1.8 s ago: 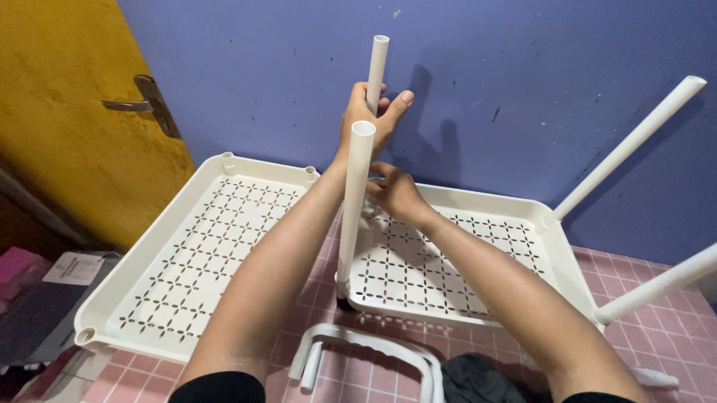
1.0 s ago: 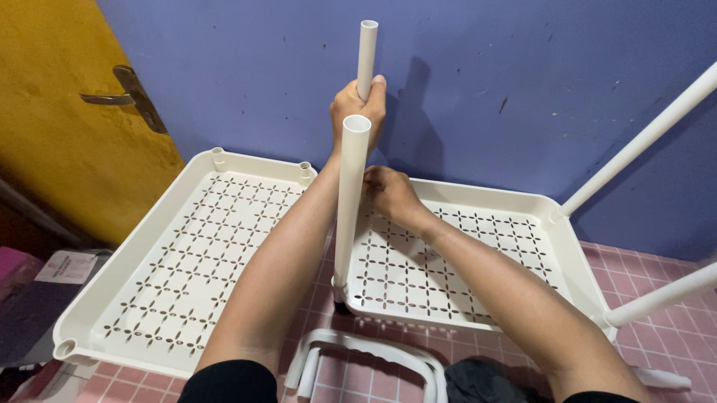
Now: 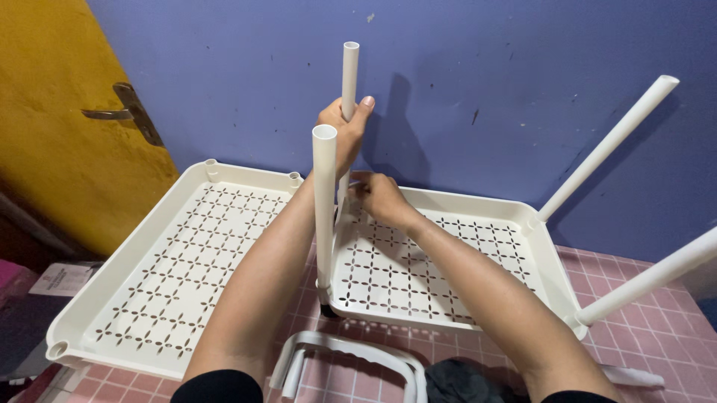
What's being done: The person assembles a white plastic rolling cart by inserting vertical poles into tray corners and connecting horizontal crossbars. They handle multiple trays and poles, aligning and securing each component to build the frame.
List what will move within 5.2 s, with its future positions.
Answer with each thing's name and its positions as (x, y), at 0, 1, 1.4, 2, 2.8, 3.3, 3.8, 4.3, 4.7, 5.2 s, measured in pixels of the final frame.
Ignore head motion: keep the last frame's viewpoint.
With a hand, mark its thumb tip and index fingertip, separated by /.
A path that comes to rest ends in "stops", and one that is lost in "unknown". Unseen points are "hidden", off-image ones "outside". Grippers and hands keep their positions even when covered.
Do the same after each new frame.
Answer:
left hand: (370, 97)/(358, 121) (516, 279)/(494, 234) (601, 366)/(562, 279) (568, 352)/(557, 286) (603, 361)/(562, 283) (577, 267)/(541, 226) (566, 267)/(533, 232) stops
right hand: (355, 190)/(352, 176) (641, 292)/(635, 284) (635, 277)/(669, 256) (606, 263)/(621, 288) (645, 275)/(626, 287) (587, 197)/(594, 187) (558, 174)/(556, 195) (553, 179)/(558, 197) (550, 182)/(558, 198) (556, 186)/(558, 192)

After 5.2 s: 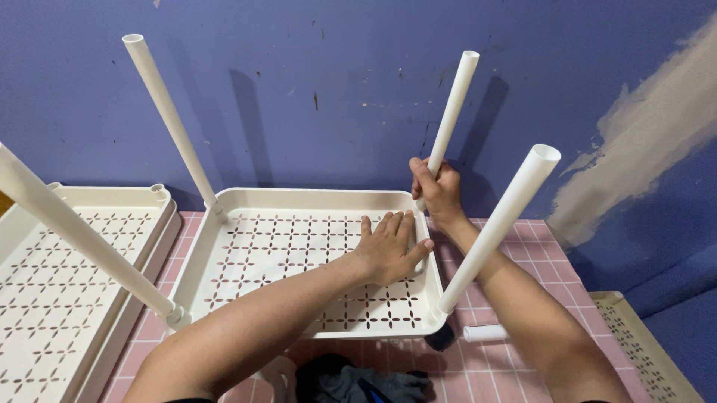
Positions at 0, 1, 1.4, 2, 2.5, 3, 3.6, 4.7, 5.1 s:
white wheeled cart base with four poles: (309, 257) (309, 257) (309, 257) (313, 258) (327, 251) (445, 205) (579, 167) (616, 193) (614, 195)
small white bottle: (485, 332) (492, 378) outside outside stops
left hand: (429, 244)/(406, 212) (411, 332)/(403, 279) (400, 365)/(393, 296) (330, 364)/(332, 321) (324, 345)/(344, 330) (450, 327)/(451, 318) (659, 298)/(634, 283) (425, 320)/(431, 304) (429, 321)/(434, 308)
right hand: (414, 164)/(419, 169) (516, 388)/(487, 359) outside/(462, 396) (446, 350)/(446, 286) (447, 334)/(448, 290) (630, 329)/(569, 273) (523, 324)/(578, 284) (577, 306)/(623, 284) (579, 307)/(624, 282)

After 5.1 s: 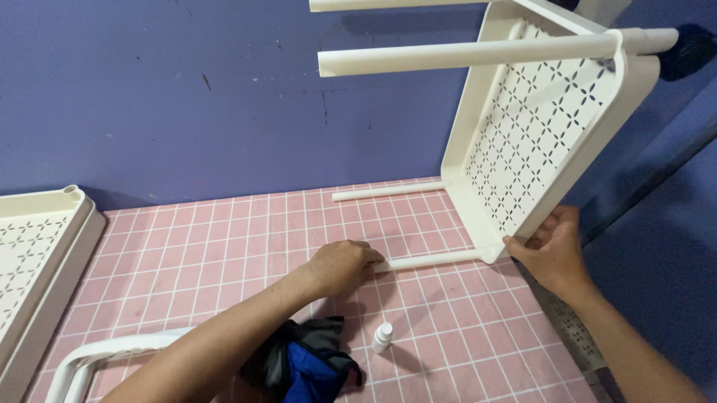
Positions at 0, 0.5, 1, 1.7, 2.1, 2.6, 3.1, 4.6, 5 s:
white wheeled cart base with four poles: (532, 134) (539, 129) (541, 133) (502, 134) (502, 131) (495, 139) (503, 154) (505, 144) (505, 144)
left hand: (374, 272)/(380, 261) (376, 275)/(376, 259) (374, 274)/(375, 262) (331, 288)/(336, 276) (332, 288)/(336, 275) (337, 289)/(335, 277) (342, 287)/(335, 277) (310, 289)/(315, 266) (248, 290)/(250, 262)
right hand: (509, 238)/(542, 207) (511, 239)/(548, 202) (516, 226)/(555, 195) (483, 239)/(519, 207) (518, 263)/(522, 224) (509, 257)/(507, 250) (478, 200)/(478, 193) (536, 215)/(536, 219) (460, 271)/(460, 256)

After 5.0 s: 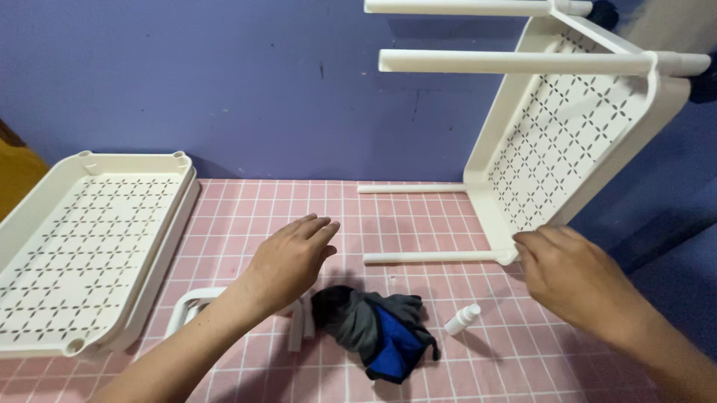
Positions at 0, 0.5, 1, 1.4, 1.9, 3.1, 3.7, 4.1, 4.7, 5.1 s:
white perforated plastic tray: (92, 249) (92, 249) (123, 252) (123, 259) (130, 182) (331, 126) (352, 136) (355, 146) (342, 141) (339, 142)
left hand: (329, 250)/(332, 226) (131, 230)/(135, 208) outside outside outside (323, 227)/(335, 207) (333, 239)/(340, 215) (332, 271)/(343, 254) (338, 268)/(347, 254) (350, 270)/(356, 256)
right hand: (522, 253)/(520, 241) (280, 251)/(269, 229) (153, 239)/(164, 228) (137, 255)/(153, 245) (145, 220)/(157, 193) (318, 247)/(329, 219) (335, 248)/(343, 233) (357, 253)/(362, 238) (390, 273)/(384, 258) (387, 273)/(383, 259)

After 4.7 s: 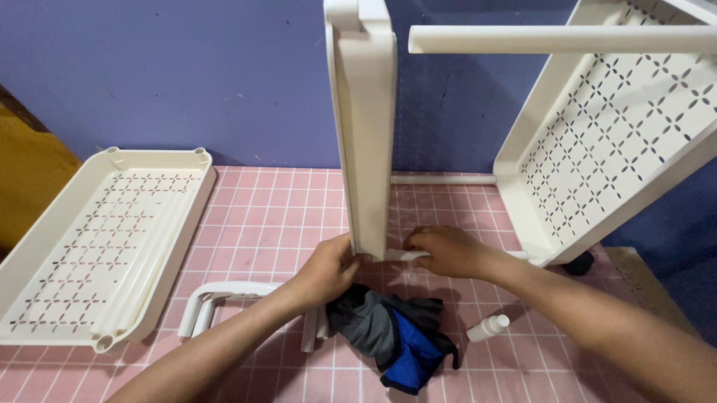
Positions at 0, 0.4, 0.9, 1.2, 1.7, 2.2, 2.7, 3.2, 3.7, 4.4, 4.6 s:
white perforated plastic tray: (364, 125) (361, 127) (375, 129) (377, 131) (382, 132) (382, 122) (385, 126) (403, 131) (400, 133) (396, 138) (396, 138)
left hand: (360, 260)/(370, 245) (373, 261)/(379, 248) (380, 262)/(390, 248) (377, 267)/(390, 248) (368, 190)/(330, 128) (367, 48)/outside (374, 42)/(368, 5) (405, 42)/outside (408, 46)/outside outside outside
right hand: (415, 265)/(408, 249) (412, 266)/(407, 250) (410, 263)/(406, 254) (415, 268)/(407, 251) (457, 190)/(459, 180) (473, 67)/(479, 26) (466, 50)/(471, 23) (474, 45)/(471, 22) (470, 41)/(468, 20) (476, 95)/(474, 74) (460, 16)/outside

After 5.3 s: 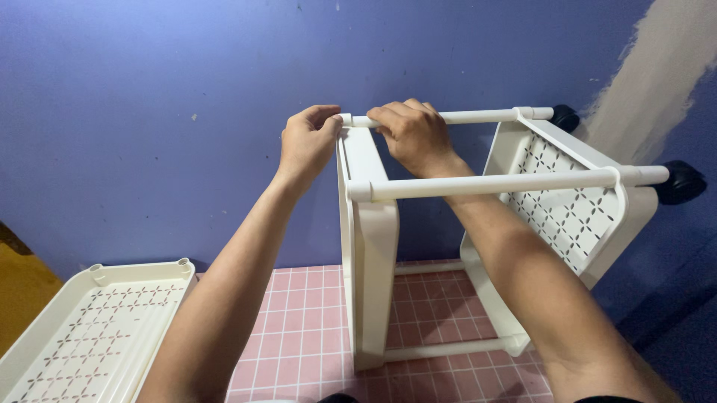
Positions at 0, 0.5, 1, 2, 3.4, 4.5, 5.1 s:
left hand: (337, 116)/(337, 107) (336, 120)/(337, 110) (339, 114)/(339, 108) (343, 276)/(339, 259) (358, 273)/(346, 260) (355, 377)/(370, 364) (351, 387)/(370, 368)
right hand: (380, 124)/(371, 118) (378, 123)/(371, 117) (376, 122)/(369, 116) (380, 279)/(375, 272) (378, 284)/(371, 269) (424, 367)/(419, 352) (421, 368)/(418, 356)

